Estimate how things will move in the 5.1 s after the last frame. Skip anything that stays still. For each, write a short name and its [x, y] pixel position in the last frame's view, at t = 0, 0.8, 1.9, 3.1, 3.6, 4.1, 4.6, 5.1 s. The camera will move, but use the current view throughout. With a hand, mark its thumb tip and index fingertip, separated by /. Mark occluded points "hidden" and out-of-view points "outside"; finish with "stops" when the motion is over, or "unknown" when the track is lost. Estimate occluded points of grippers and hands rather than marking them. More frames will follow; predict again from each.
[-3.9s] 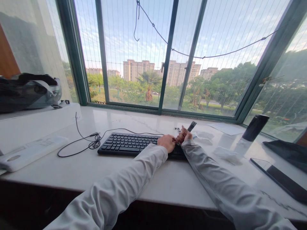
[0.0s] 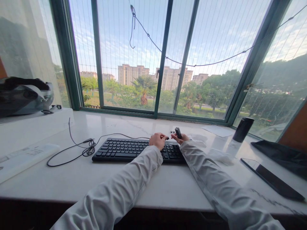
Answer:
black pen-shaped keyboard cleaning tool: [178, 134] [179, 132] [180, 134] [179, 135] [180, 134] [177, 136] [174, 138] [170, 138]
small black keycap: [167, 138] [166, 138] [173, 132] [173, 133] [175, 134] [175, 134] hidden hidden
left hand: [168, 137]/[166, 138] [167, 139]/[167, 137] [172, 133]/[171, 133] [173, 134]/[171, 133] [173, 131]/[172, 131] [170, 138]/[169, 138] [168, 143]/[160, 142] [164, 141]/[161, 140]
right hand: [171, 135]/[173, 139] [176, 133]/[175, 136] [184, 138]/[184, 138] stops

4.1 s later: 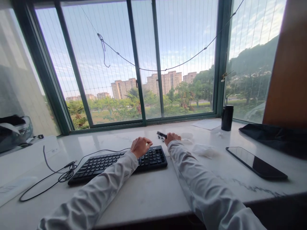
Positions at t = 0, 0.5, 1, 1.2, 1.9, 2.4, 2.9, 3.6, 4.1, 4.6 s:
black pen-shaped keyboard cleaning tool: [162, 139] [159, 142] [156, 143] [161, 133] [162, 135] [161, 136] [159, 137] [158, 139] [158, 139] [160, 137]
small black keycap: hidden hidden hidden hidden hidden hidden hidden hidden [151, 155] [149, 147]
left hand: [152, 144]/[152, 144] [150, 149]/[145, 149] [146, 148]/[144, 147] [147, 148]/[147, 149] [152, 155]/[152, 154] [151, 155]/[151, 155] [151, 155]/[151, 156] [152, 158]/[152, 155] [152, 158]/[153, 155] [149, 147]/[149, 147]

